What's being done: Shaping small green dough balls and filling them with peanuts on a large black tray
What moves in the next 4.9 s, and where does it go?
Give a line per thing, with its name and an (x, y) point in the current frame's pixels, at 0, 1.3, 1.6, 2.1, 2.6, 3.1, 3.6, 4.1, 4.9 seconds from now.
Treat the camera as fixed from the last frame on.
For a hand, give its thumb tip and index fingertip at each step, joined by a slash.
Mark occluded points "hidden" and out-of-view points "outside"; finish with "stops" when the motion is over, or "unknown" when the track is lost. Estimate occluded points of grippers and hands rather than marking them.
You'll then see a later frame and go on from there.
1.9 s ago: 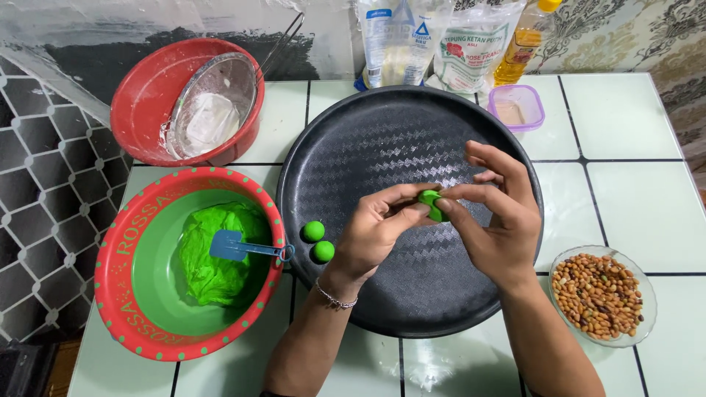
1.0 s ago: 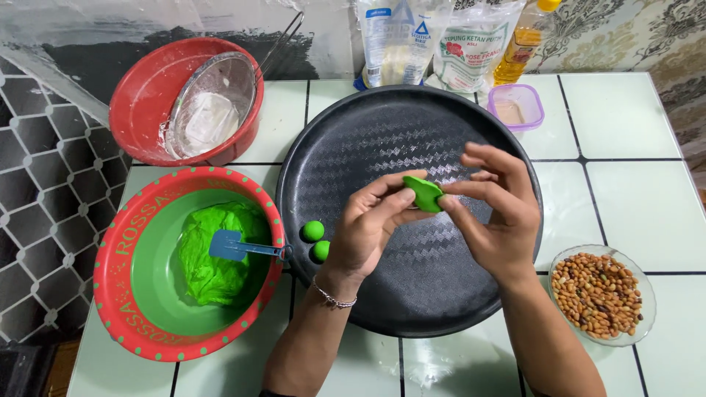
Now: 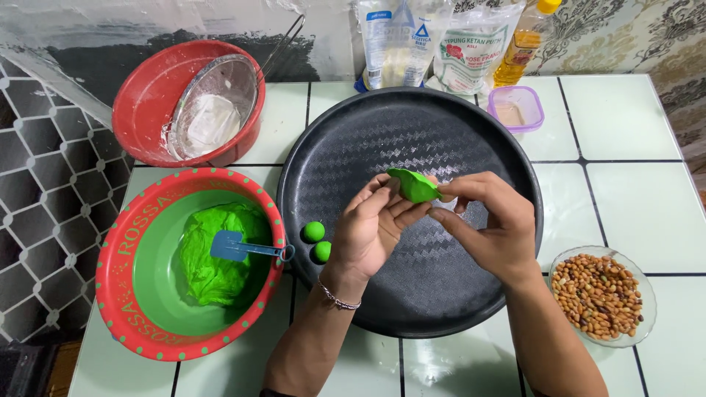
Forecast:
small green dough piece: (416, 185) (422, 197) (419, 196) (437, 201) (444, 198) (443, 204) (438, 199) (430, 197) (434, 206)
left hand: (397, 179)/(403, 177) (429, 211)/(428, 172) (427, 208)/(402, 164) (428, 201)/(438, 180) (437, 208)/(446, 194) (439, 209)/(449, 193) (437, 206)/(442, 180) (418, 193)/(429, 177) (431, 204)/(441, 198)
right hand: (431, 209)/(442, 187) (441, 202)/(442, 187) (436, 201)/(438, 196) (446, 198)/(451, 186) (448, 198)/(463, 175) (446, 201)/(455, 189) (449, 198)/(457, 191) (442, 206)/(440, 199) (443, 202)/(477, 161)

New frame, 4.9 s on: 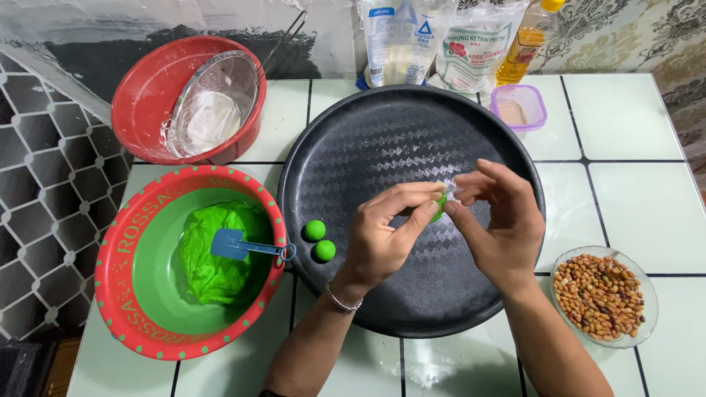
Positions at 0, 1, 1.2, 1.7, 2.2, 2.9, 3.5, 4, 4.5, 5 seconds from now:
small green dough piece: (438, 206) (441, 203) (453, 208) (445, 209) (444, 205) (437, 205) (437, 206) (443, 207) (446, 216) (447, 216)
left hand: (435, 204)/(445, 198) (429, 210)/(429, 178) (436, 219)/(442, 197) (436, 207)/(433, 199) (434, 205)/(441, 184) (432, 203)/(429, 179) (433, 200)/(432, 191) (436, 206)/(437, 192) stops
right hand: (446, 202)/(482, 160) (462, 197)/(462, 186) (473, 194)/(471, 183) (456, 205)/(449, 195) (467, 195)/(461, 180) (455, 202)/(453, 182) (450, 206)/(466, 174) (445, 209)/(474, 183) (461, 212)/(467, 190) (501, 209)/(487, 227)

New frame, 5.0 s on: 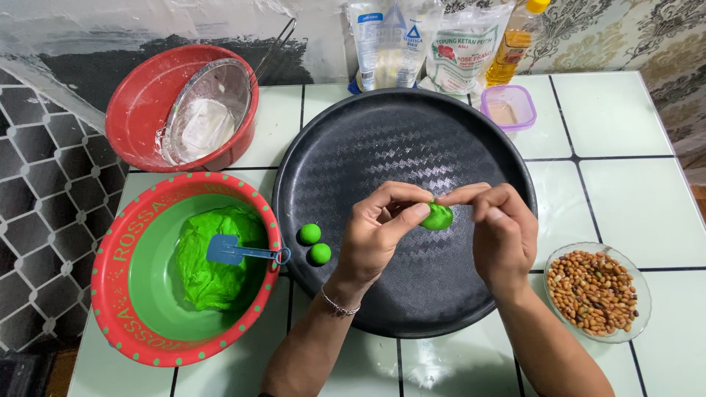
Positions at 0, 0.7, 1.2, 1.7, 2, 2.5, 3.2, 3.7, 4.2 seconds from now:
small green dough piece: (437, 216) (437, 201) (436, 207) (446, 210) (438, 206) (442, 205) (438, 206) (436, 204) (421, 205)
left hand: (425, 206)/(429, 197) (416, 211)/(432, 194) (431, 213)/(431, 192) (435, 215)/(442, 190) (422, 204)/(424, 191) (427, 205)/(443, 188) (431, 210)/(441, 188) (432, 209)/(439, 188) (422, 204)/(414, 166)
right hand: (489, 207)/(476, 225) (452, 201)/(446, 186) (449, 207)/(445, 190) (460, 204)/(463, 176) (434, 216)/(438, 189) (448, 208)/(458, 181) (443, 207)/(450, 190) (456, 202)/(448, 198) (438, 206)/(441, 195)

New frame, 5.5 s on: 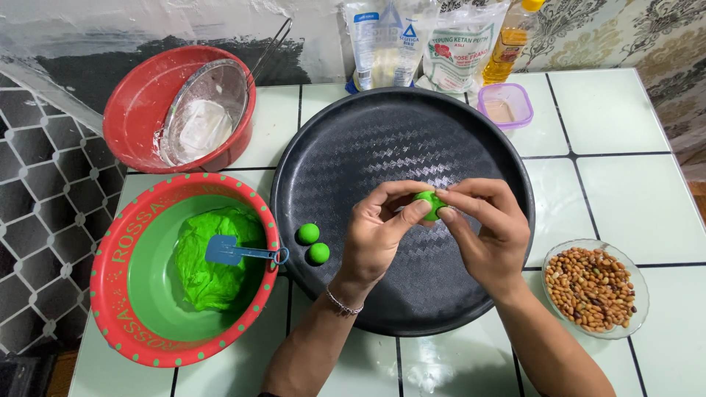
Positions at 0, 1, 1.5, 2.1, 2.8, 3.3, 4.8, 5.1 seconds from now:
small green dough piece: (429, 205) (430, 203) (432, 207) (429, 201) (426, 210) (428, 212) (438, 209) (437, 218)
right hand: (444, 208)/(443, 192) (437, 210)/(440, 200) (437, 208)/(443, 198) (442, 209)/(449, 198) (433, 220)/(438, 205) (445, 211)/(441, 199) (448, 204)/(456, 180) (448, 210)/(449, 200)

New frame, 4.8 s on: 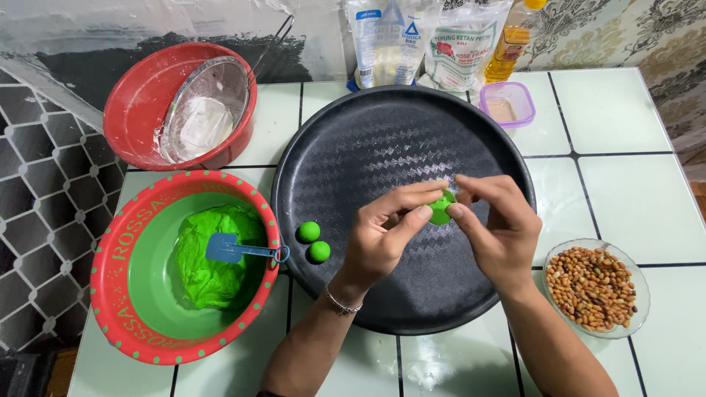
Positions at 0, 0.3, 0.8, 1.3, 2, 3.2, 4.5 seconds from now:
right hand: (450, 202)/(458, 179) (450, 208)/(451, 198) (445, 205)/(447, 197) (443, 206)/(443, 197) (443, 207)/(445, 195) (447, 210)/(451, 201) (447, 214)/(456, 201)

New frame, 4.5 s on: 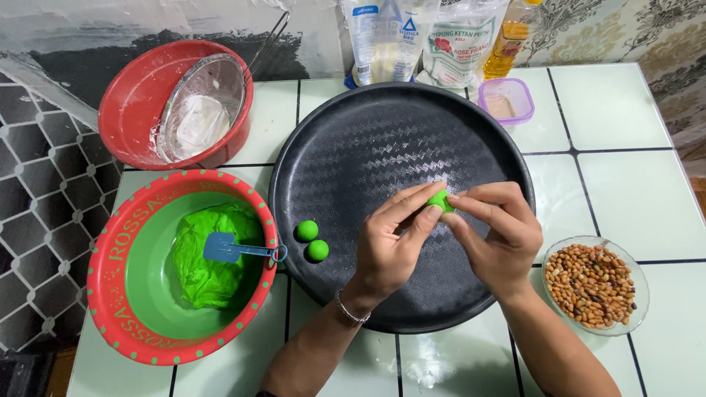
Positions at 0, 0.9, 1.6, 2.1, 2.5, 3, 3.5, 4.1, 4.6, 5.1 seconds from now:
small green dough piece: (439, 202) (441, 211) (440, 208) (434, 213) (432, 209) (436, 212) (434, 207) (436, 206) (441, 207) (434, 216)
left hand: (433, 209)/(442, 185) (431, 205)/(443, 190) (431, 206)/(440, 188) (430, 205)/(441, 188) (421, 197)/(430, 194) (435, 207)/(437, 191) (429, 204)/(429, 189) (429, 207)/(421, 178) (431, 206)/(441, 188) (431, 209)/(438, 192)
right hand: (444, 212)/(454, 199) (444, 211)/(452, 193) (445, 209)/(448, 196) (444, 204)/(444, 193) (440, 208)/(441, 199) (450, 205)/(452, 197) (444, 207)/(453, 196) (450, 201)/(457, 193) (455, 201)/(460, 192) (451, 210)/(448, 197)

